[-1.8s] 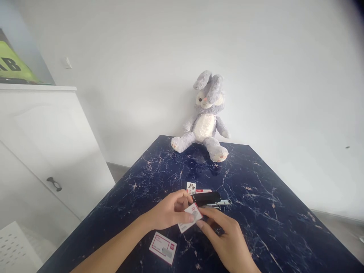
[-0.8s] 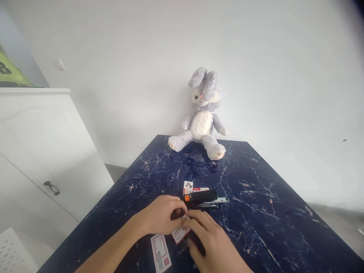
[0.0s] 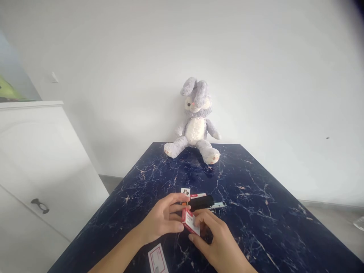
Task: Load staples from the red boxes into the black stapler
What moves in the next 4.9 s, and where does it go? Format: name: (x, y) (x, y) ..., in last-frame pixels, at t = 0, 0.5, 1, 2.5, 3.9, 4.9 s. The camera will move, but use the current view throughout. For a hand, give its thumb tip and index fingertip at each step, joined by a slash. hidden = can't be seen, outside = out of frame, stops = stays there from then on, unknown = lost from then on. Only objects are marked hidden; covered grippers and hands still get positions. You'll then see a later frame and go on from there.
red and white staple box: (191, 221) (190, 218) (181, 214) (177, 195) (187, 204) (188, 209)
silver strip of staples: hidden hidden (192, 227) (195, 214) (197, 220) (198, 216)
left hand: (185, 225)/(189, 202) (185, 213)/(190, 208) (175, 201)/(181, 203) (170, 194)/(173, 189) (183, 211)/(185, 202) (187, 219)/(188, 206)
right hand: (195, 234)/(199, 234) (199, 225)/(198, 216) (200, 227)/(196, 230) (200, 218)/(201, 227) (200, 227)/(200, 227) (202, 217)/(202, 228)

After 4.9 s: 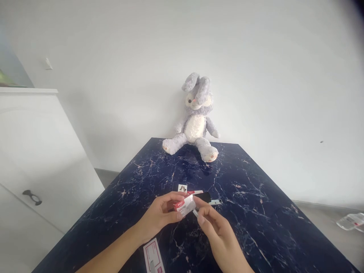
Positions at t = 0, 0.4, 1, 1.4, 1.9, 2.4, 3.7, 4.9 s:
black stapler with orange button: (202, 199) (197, 201) (196, 202) (195, 202) (196, 202) (196, 202) (201, 208) (200, 225)
red and white staple box: (185, 206) (185, 232) (185, 232) (185, 232) (185, 232) (185, 232) (184, 248) (184, 238)
silver strip of staples: (196, 213) (218, 192) (215, 202) (213, 202) (214, 202) hidden hidden hidden
left hand: (185, 216)/(186, 203) (181, 211)/(186, 209) (176, 206)/(182, 197) (177, 208)/(184, 200) (178, 209)/(185, 201) (179, 210)/(185, 201) (184, 258)/(195, 219) (172, 262)/(173, 212)
right hand: (200, 214)/(199, 225) (221, 194)/(221, 196) (219, 200)/(219, 203) (218, 201)/(216, 204) (218, 200)/(216, 203) (218, 205)/(214, 191) (198, 221)/(212, 188) (191, 200)/(196, 189)

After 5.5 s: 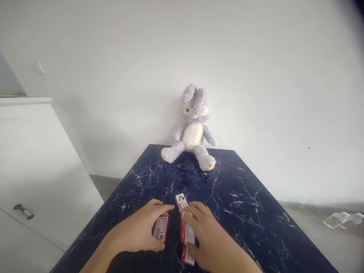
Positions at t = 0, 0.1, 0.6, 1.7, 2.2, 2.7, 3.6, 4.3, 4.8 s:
black stapler with orange button: (201, 239) (201, 238) (202, 237) (202, 235) (201, 236) (201, 235) (202, 235) (263, 200) (278, 205)
red and white staple box: (188, 256) (188, 256) (188, 256) (188, 256) (188, 256) (188, 256) (188, 256) (263, 224) (266, 226)
staple box with red-bordered label: (161, 229) (162, 226) (186, 250) (191, 242) (191, 243) (191, 243) (190, 242) (260, 212) (265, 214)
second red and white staple box: (187, 230) (183, 245) hidden hidden hidden hidden hidden hidden hidden
small white box with black picture: (181, 202) (181, 202) (181, 202) (181, 202) (181, 202) (181, 202) (181, 202) (249, 197) (252, 197)
left hand: (160, 246)/(172, 207) (162, 246)/(176, 206) outside/(197, 229) (193, 267)/(191, 215) (196, 269)/(196, 220) outside/(194, 216) (182, 252)/(184, 203) (269, 237)/(244, 186) (242, 222)/(239, 205)
right hand: (193, 240)/(183, 226) (188, 261)/(179, 243) (208, 212)/(206, 215) (207, 211)/(202, 223) (206, 212)/(204, 225) (205, 213)/(201, 222) (204, 212)/(205, 224) (262, 201)/(262, 209) (281, 199)/(282, 194)

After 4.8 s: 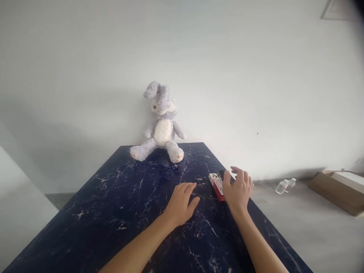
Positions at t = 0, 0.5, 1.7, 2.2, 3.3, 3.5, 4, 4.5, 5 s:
black stapler with orange button: (226, 178) (224, 187) (224, 187) (224, 187) hidden hidden (179, 192) (107, 204) (113, 198)
red and white staple box: (220, 196) (220, 196) (220, 196) (220, 196) (220, 196) (207, 200) (165, 214) hidden hidden
staple box with red-bordered label: (220, 187) (220, 187) (220, 187) (220, 187) (220, 187) (207, 190) (172, 200) (100, 202) (97, 202)
second red and white staple box: hidden (217, 195) (217, 195) (217, 195) (217, 195) (204, 199) (172, 209) hidden hidden
small white box with black picture: (214, 177) (214, 177) (214, 177) (214, 177) (214, 177) (202, 180) (167, 187) (110, 188) (112, 187)
left hand: (198, 198)/(197, 184) (157, 205)/(162, 202) (157, 209)/(163, 204) (156, 209)/(163, 205) (100, 200)/(107, 199) (101, 199)/(108, 196) (109, 203)/(117, 200) (96, 197)/(105, 187) (105, 210)/(110, 190)
right hand: (227, 172)/(229, 169) (164, 204)/(156, 200) (164, 212)/(155, 202) (163, 213)/(155, 205) unknown

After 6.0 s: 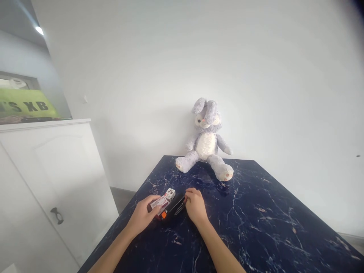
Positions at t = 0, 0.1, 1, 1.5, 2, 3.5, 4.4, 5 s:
second red and white staple box: hidden hidden hidden (161, 192) (163, 199) (160, 191) (153, 210) hidden
silver strip of staples: hidden hidden hidden (190, 188) (179, 185) hidden hidden hidden
left hand: (159, 204)/(162, 198) (157, 200)/(158, 194) (162, 207)/(164, 204) (156, 198)/(158, 189) (157, 198)/(159, 193) (153, 198)/(156, 187) (158, 219)/(162, 201) (161, 217)/(163, 201)
right hand: (192, 200)/(184, 202) (190, 200)/(183, 202) (192, 194)/(188, 192) (194, 191)/(190, 190) (185, 185)/(181, 185) (169, 193)/(167, 190) (189, 191)/(188, 192) (188, 191)/(183, 190)

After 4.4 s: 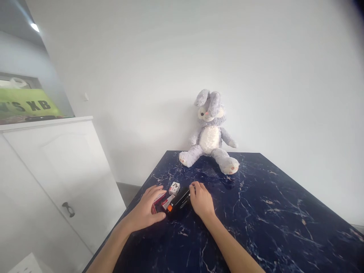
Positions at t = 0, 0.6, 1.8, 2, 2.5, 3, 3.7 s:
second red and white staple box: (158, 203) hidden hidden hidden hidden (147, 225) (142, 213)
small white box with black picture: (175, 188) (175, 188) (175, 188) (175, 188) (175, 188) (180, 184) (183, 191)
left hand: (163, 212)/(166, 195) (166, 211)/(168, 195) (162, 199)/(162, 204) (163, 200)/(165, 200) (167, 204)/(168, 190) (154, 198)/(158, 195) (168, 205)/(169, 189)
right hand: (193, 185)/(192, 186) (192, 185)/(187, 184) (182, 206)/(186, 196) (180, 203)/(187, 195) (190, 184)/(187, 178) (183, 188)/(178, 184) (193, 217)/(188, 201)

